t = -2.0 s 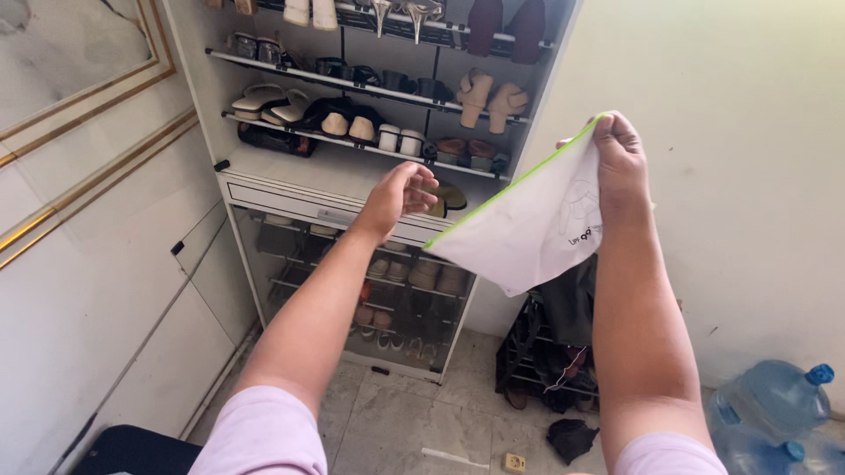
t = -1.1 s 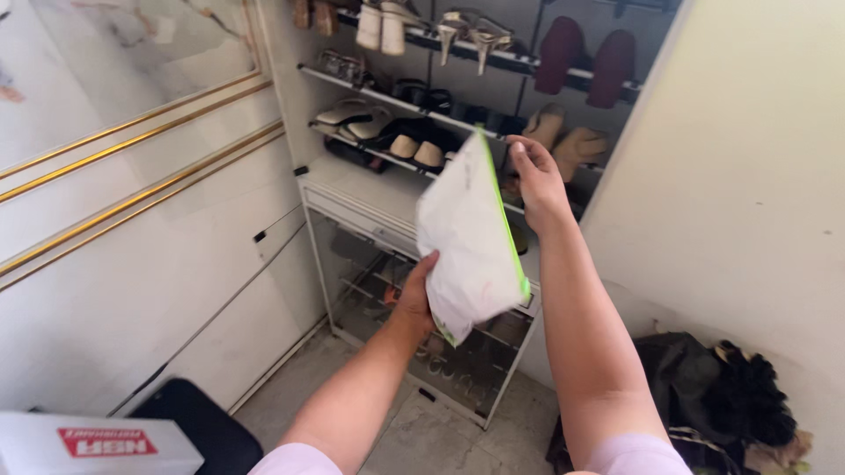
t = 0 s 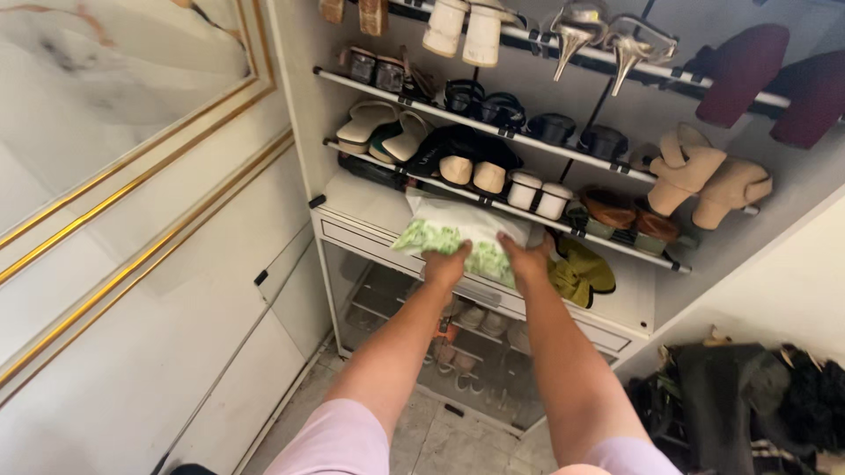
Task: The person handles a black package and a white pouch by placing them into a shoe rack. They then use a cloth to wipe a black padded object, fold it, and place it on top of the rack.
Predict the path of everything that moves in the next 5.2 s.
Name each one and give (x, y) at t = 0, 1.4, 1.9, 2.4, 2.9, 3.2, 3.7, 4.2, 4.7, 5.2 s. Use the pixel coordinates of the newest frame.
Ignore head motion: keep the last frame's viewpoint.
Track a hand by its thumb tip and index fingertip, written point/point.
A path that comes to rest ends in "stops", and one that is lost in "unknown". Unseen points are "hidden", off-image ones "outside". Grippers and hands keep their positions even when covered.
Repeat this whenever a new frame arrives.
white pouch with green zip and leaf print: (466, 237) (474, 222) stops
olive-green and grey cloth: (580, 272) (615, 274) (607, 272) (587, 263) (518, 267) (616, 291) (517, 277) (250, 404) outside outside
left hand: (470, 245)/(428, 253) (445, 237)/(436, 204) (443, 236)/(432, 204) (443, 239)/(431, 209) (447, 251)/(435, 212) (447, 266)/(436, 230) (426, 317)/(401, 282) outside outside outside
right hand: (499, 237)/(550, 238) (581, 274)/(600, 268) (585, 275)/(596, 267) (567, 269)/(568, 266) (505, 295)/(508, 281) (580, 300)/(594, 287) (516, 252)/(530, 244) (222, 358)/(245, 363) outside outside

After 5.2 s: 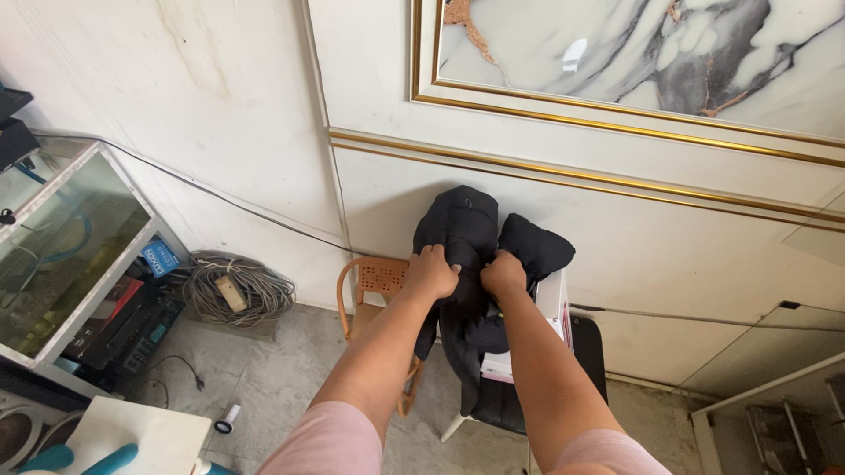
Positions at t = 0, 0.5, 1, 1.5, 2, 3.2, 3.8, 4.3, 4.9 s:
olive-green and grey cloth: (526, 243) (505, 212) (597, 134) outside (786, 311) outside outside outside outside
black padded seat cushion: (473, 257) (491, 253) (509, 154) (713, 291) (803, 296) (611, 16) (634, 5) (628, 5) outside
left hand: (457, 267)/(438, 253) (457, 258)/(445, 257) (466, 114)/(398, 57) (668, 134)/(649, 80) (662, 222)/(687, 183) outside outside outside outside
right hand: (486, 268)/(495, 252) (500, 217)/(506, 209) (584, 129)/(602, 112) outside outside/(799, 233) outside outside outside outside

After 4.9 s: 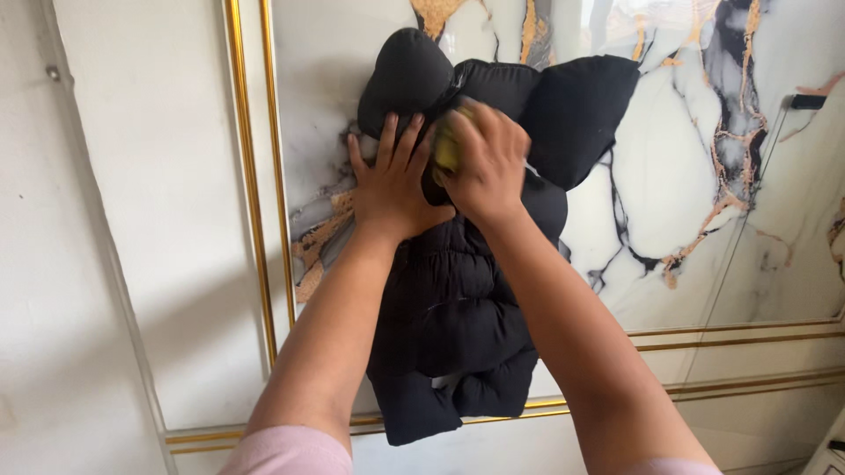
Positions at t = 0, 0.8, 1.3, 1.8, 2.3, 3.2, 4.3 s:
olive-green and grey cloth: (448, 142) (596, 65) (597, 83) (608, 206) (600, 238) (472, 195) (498, 167)
left hand: (449, 211)/(433, 127) (445, 213)/(425, 128) (448, 197)/(428, 123) (444, 180)/(421, 123) stops
right hand: (450, 159)/(459, 123) (559, 87)/(579, 50) (572, 102)/(605, 69) (608, 191)/(622, 199) (601, 221)/(612, 233) (443, 227)/(483, 194) (470, 199)/(479, 174)

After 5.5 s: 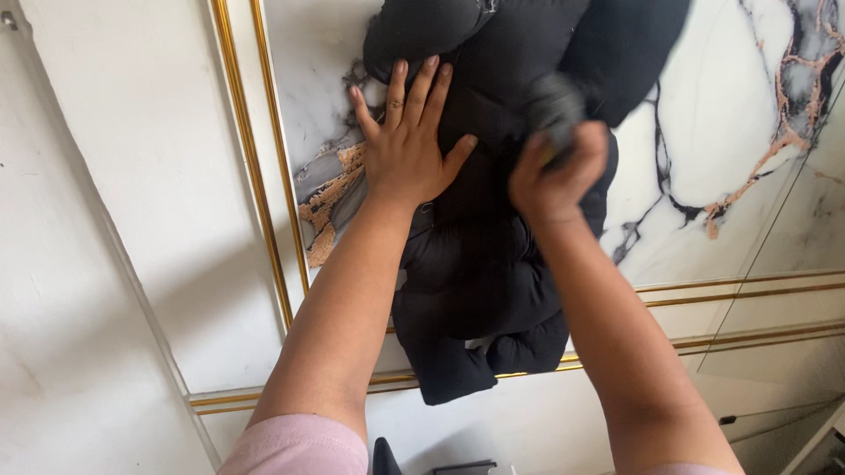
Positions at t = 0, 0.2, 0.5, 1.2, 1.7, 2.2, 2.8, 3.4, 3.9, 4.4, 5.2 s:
olive-green and grey cloth: (554, 112) (478, 128) (618, 63) (467, 54) (613, 64) (540, 250) (472, 223) (513, 154) (533, 107) (629, 123) (521, 95)
black padded seat cushion: (486, 198) (487, 203) (481, 197) (480, 201) (484, 199) (480, 197) (494, 185) (499, 200) (492, 194) (512, 165) (523, 200)
left hand: (469, 136)/(445, 66) (470, 142)/(442, 73) (468, 140)/(438, 73) (465, 148)/(434, 77) (456, 142)/(425, 75) (454, 137)/(422, 75) (467, 138)/(438, 78) (479, 139)/(444, 76) (448, 245)/(376, 210) (439, 152)/(430, 118) (463, 195)/(426, 123)
right hand: (536, 135)/(560, 125) (481, 129)/(500, 116) (601, 48)/(621, 40) (480, 88)/(510, 73) (589, 78)/(622, 64) (535, 277)/(552, 259) (477, 242)/(496, 236) (512, 173)/(534, 173) (526, 112)/(560, 88) (597, 132)/(625, 134) (497, 140)/(505, 87)

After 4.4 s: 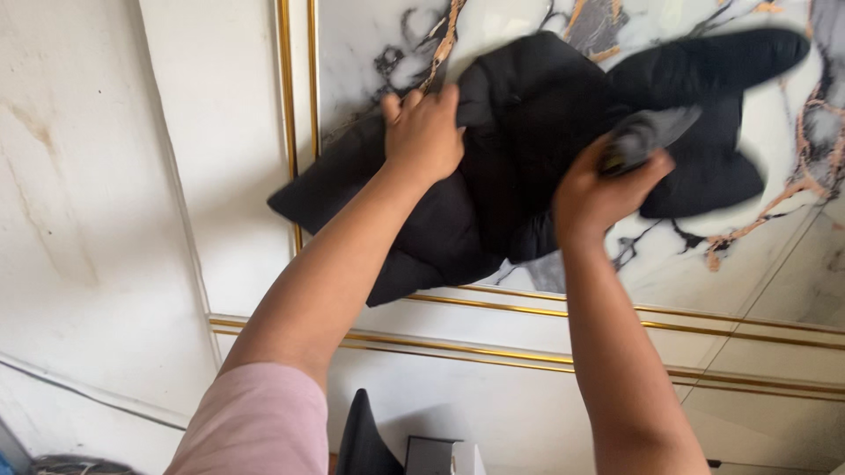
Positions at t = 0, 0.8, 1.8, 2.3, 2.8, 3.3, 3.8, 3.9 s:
olive-green and grey cloth: (642, 136) (540, 91) (689, 199) (633, 168) (524, 155) (417, 195) (420, 161) (462, 204)
black padded seat cushion: (522, 158) (527, 194) (503, 197) (522, 208) (460, 230) (462, 246) (453, 237) (451, 244)
left hand: (456, 134)/(453, 100) (471, 180)/(449, 104) (469, 176)/(448, 97) (418, 159)/(423, 102) (410, 148)/(416, 89) (403, 146)/(413, 89) (398, 138)/(396, 81) (400, 138)/(397, 82)
right hand: (609, 140)/(634, 146) (511, 131)/(523, 81) (672, 162)/(671, 174) (596, 168)/(616, 168) (490, 170)/(510, 190) (387, 224)/(393, 218) (396, 194)/(407, 186) (444, 233)/(458, 226)

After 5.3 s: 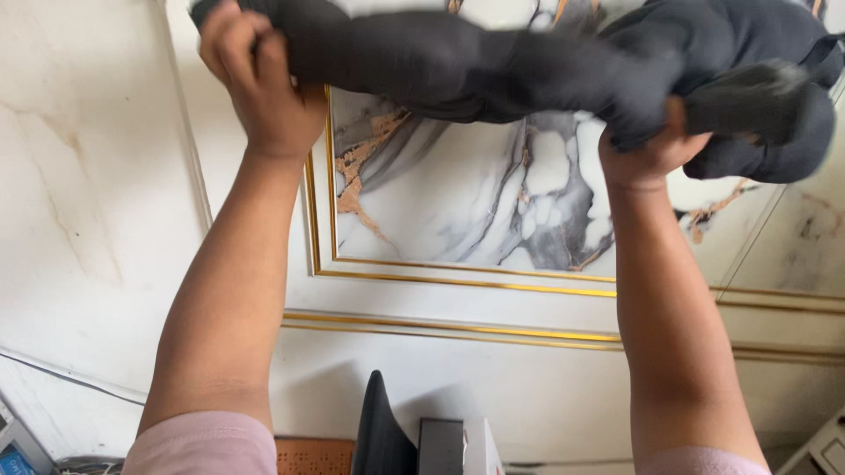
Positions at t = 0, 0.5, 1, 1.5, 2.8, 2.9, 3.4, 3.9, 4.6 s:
olive-green and grey cloth: (733, 106) (620, 181) (622, 169) (613, 119) (462, 122) (599, 110) (471, 118) (489, 91) (407, 79)
black padded seat cushion: (522, 69) (549, 135) (547, 137) (527, 144) (537, 151) (522, 151) (514, 161) (508, 160) (507, 195)
left hand: (291, 68)/(288, 40) (380, 197)/(399, 153) (441, 199)/(425, 126) (448, 160)/(431, 70) (449, 162)/(441, 73) (452, 166)/(440, 73) (453, 169)/(448, 74) (454, 165)/(452, 73) (401, 137)/(403, 82)
right hand: (636, 107)/(661, 99) (571, 194)/(576, 168) (578, 197)/(573, 170) (619, 123)/(586, 120) (469, 152)/(477, 150) (574, 143)/(584, 150) (483, 145)/(490, 140) (473, 123)/(493, 128) (395, 121)/(404, 124)

